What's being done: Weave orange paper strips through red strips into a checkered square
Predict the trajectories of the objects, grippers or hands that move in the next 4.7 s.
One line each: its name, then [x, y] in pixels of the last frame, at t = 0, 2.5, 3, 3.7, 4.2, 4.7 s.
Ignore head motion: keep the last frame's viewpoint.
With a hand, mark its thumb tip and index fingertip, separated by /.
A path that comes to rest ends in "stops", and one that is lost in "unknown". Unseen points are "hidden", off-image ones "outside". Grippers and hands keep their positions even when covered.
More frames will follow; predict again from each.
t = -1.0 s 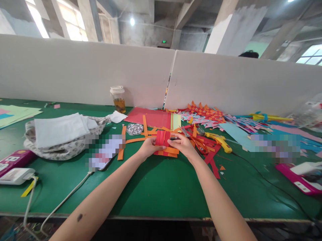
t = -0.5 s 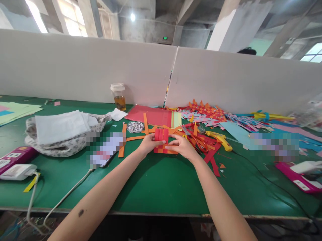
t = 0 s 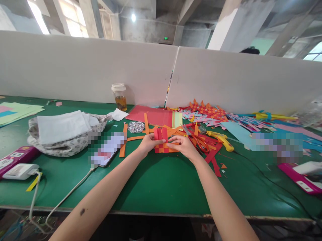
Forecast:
red and orange woven paper piece: [164, 141] [166, 137] [166, 137] stops
left hand: [167, 141]/[165, 138] [168, 142]/[161, 131] [168, 142]/[161, 132] [169, 143]/[161, 132] [161, 133]/[157, 129] [161, 133]/[158, 131]

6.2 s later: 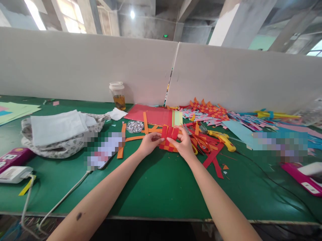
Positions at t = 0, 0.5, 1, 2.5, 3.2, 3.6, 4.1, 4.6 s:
red and orange woven paper piece: [169, 138] [168, 138] [166, 138] [160, 134] [161, 133] [164, 134] [168, 144] [168, 144]
left hand: [166, 139]/[164, 138] [167, 142]/[165, 137] [167, 141]/[165, 137] [161, 132]/[161, 132] [167, 141]/[163, 129] [168, 140]/[166, 133] [170, 144]/[170, 142] [169, 145]/[170, 142]
right hand: [169, 137]/[175, 126] [168, 138]/[174, 126] [170, 136]/[177, 124] [170, 136]/[175, 127] [169, 138]/[174, 127] [170, 139]/[174, 127] [170, 138]/[173, 128] [169, 139]/[171, 131]

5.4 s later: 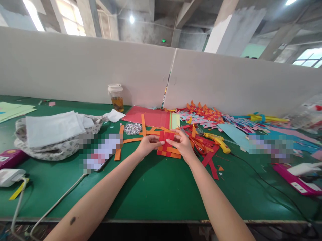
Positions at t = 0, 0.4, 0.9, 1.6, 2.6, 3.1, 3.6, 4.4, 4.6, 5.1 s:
red and orange woven paper piece: [168, 145] [168, 145] [167, 145] [164, 143] [163, 139] [164, 136] [166, 135] [169, 143] stops
left hand: [165, 143]/[163, 141] [166, 146]/[162, 142] [166, 144]/[164, 141] [167, 146]/[165, 138] [163, 140]/[160, 133] [160, 137]/[156, 128] [160, 137]/[159, 135] [164, 140]/[164, 141] [165, 142]/[165, 142] [166, 144]/[164, 141]

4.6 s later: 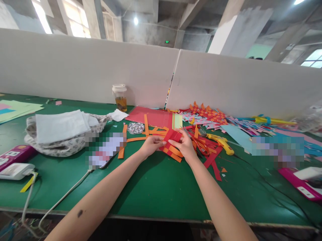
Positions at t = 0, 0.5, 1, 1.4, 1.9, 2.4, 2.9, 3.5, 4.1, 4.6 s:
red and orange woven paper piece: [173, 145] [171, 144] [169, 142] [169, 141] [163, 138] [167, 142] [168, 145] [165, 142] [162, 139] [164, 137]
left hand: [168, 142]/[168, 142] [169, 143]/[167, 141] [168, 144]/[168, 139] [168, 144]/[167, 139] [165, 139]/[163, 136] [168, 144]/[168, 139] [169, 144]/[170, 142] [168, 142]/[167, 140] [164, 138]/[163, 136] [168, 146]/[163, 135]
right hand: [170, 140]/[175, 129] [170, 139]/[176, 129] [169, 141]/[174, 129] [169, 140]/[175, 129] [167, 143]/[171, 131] [169, 140]/[174, 130] [172, 138]/[175, 128] [168, 142]/[171, 131] [167, 145]/[169, 136] [167, 143]/[169, 135]

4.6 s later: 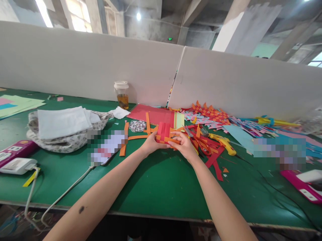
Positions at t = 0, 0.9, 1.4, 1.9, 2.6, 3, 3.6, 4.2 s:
red and orange woven paper piece: [166, 135] [168, 135] [169, 135] [169, 137] [183, 127] [189, 125] [167, 153] [169, 154]
left hand: [170, 145]/[165, 134] [170, 145]/[167, 134] [169, 141]/[166, 134] [167, 139]/[164, 133] [162, 130]/[161, 130] [156, 129]/[153, 122] [150, 125]/[150, 127] [156, 128]/[154, 130]
right hand: [169, 142]/[171, 134] [169, 141]/[175, 137] [169, 142]/[173, 141] [168, 144]/[169, 138] [180, 133]/[182, 133] [184, 132]/[185, 132] [168, 154]/[166, 148] [177, 137]/[178, 143]

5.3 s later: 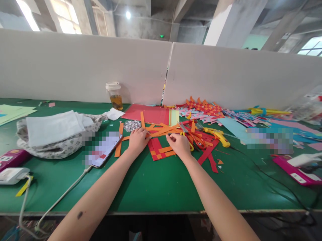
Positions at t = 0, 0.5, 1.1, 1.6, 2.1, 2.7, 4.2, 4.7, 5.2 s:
orange paper strip: hidden hidden hidden hidden [150, 115] [161, 128] [164, 129] stops
left hand: [150, 137]/[150, 136] [149, 132]/[149, 133] [143, 128]/[146, 120] [141, 124]/[143, 123] [154, 115]/[153, 116] [159, 134]/[159, 136] [158, 135]/[154, 128] [158, 135]/[155, 129] [159, 138]/[157, 134]
right hand: [167, 136]/[170, 142] [162, 139]/[166, 142] [168, 147]/[168, 150] [165, 152]/[170, 152] [164, 137]/[165, 140] [164, 140]/[168, 124] [173, 131]/[178, 128] stops

